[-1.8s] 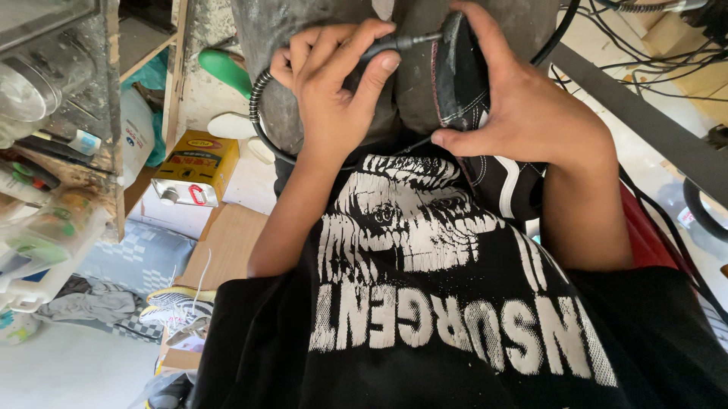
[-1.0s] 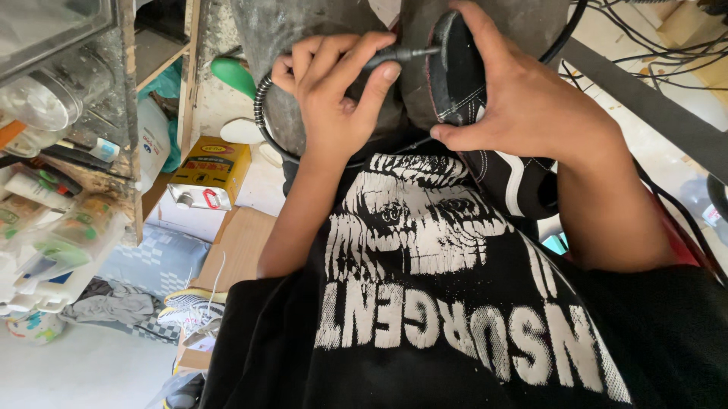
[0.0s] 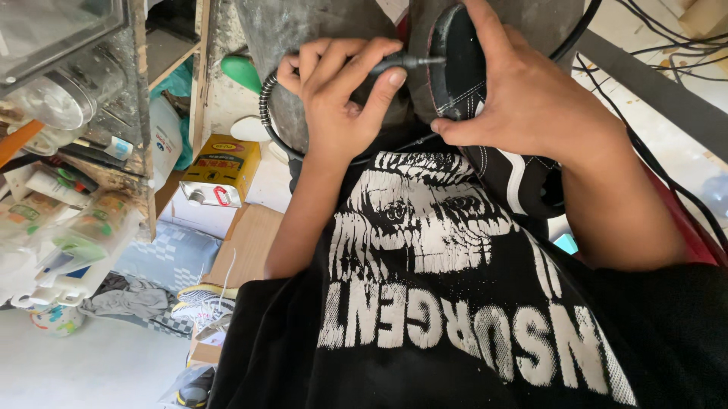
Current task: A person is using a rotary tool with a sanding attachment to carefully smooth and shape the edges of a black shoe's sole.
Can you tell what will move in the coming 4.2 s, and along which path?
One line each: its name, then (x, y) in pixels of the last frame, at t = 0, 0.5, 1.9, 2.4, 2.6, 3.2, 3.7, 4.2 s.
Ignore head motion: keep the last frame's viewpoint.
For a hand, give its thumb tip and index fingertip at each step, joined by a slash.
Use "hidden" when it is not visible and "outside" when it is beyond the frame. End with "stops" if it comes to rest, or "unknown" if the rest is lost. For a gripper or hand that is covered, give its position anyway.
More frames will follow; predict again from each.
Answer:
black rotary tool handpiece with flexible shaft: (394, 62) (392, 48) (388, 41) (388, 52) (388, 54) (386, 46) (387, 41) (391, 38)
left hand: (399, 67)/(398, 46) (398, 57)/(396, 38) (395, 49)/(394, 28) (396, 56)/(396, 38) (397, 58)/(397, 36) (396, 56)/(397, 34) (396, 53)/(396, 32) (399, 51)/(399, 31)
right hand: (438, 130)/outside (438, 131)/outside (436, 134)/outside (444, 139)/(454, 3) (447, 141)/(453, 5) (455, 146)/(448, 11) stops

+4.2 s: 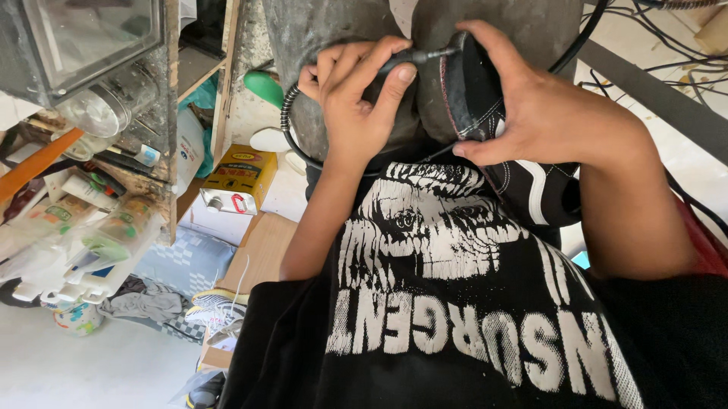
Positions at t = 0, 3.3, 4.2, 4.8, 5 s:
black sneaker with white stripe: (495, 123) hidden (549, 44) (529, 36) (528, 36)
black rotary tool handpiece with flexible shaft: (403, 58) (404, 36) (405, 39) (405, 50) (403, 42)
left hand: (409, 69)/(410, 51) (409, 44)/(403, 23) (412, 48)/(409, 29) (412, 57)/(412, 37) (412, 54)/(410, 32)

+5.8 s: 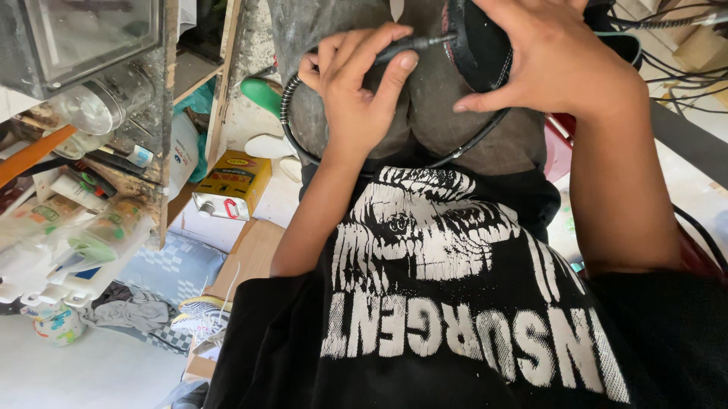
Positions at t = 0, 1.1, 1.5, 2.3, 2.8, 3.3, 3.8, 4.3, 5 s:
black sneaker with white stripe: (520, 39) (521, 41) (524, 41) (536, 44) (546, 42) (544, 44) (541, 43) (519, 41) (518, 39)
left hand: (412, 52)/(410, 33) (407, 47)/(405, 28) (410, 45)/(410, 25) (410, 41)/(407, 26) (408, 44)/(404, 31) (406, 42)/(404, 29) stops
right hand: (461, 112)/(461, 2) (463, 115)/outside (463, 113)/outside (464, 113)/outside (464, 112)/(455, 4) (465, 111)/(452, 3) (464, 110)/(452, 0) stops

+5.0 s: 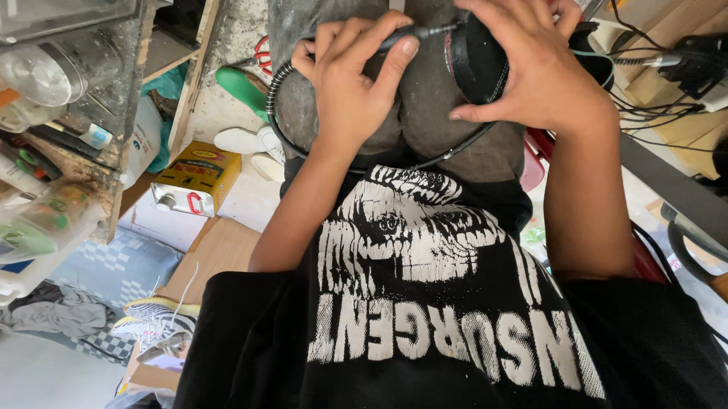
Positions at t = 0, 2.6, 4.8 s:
black sneaker with white stripe: (518, 53) hidden (509, 38)
left hand: (412, 40)/(410, 24) (419, 25)/(408, 26) (424, 41)/(421, 20)

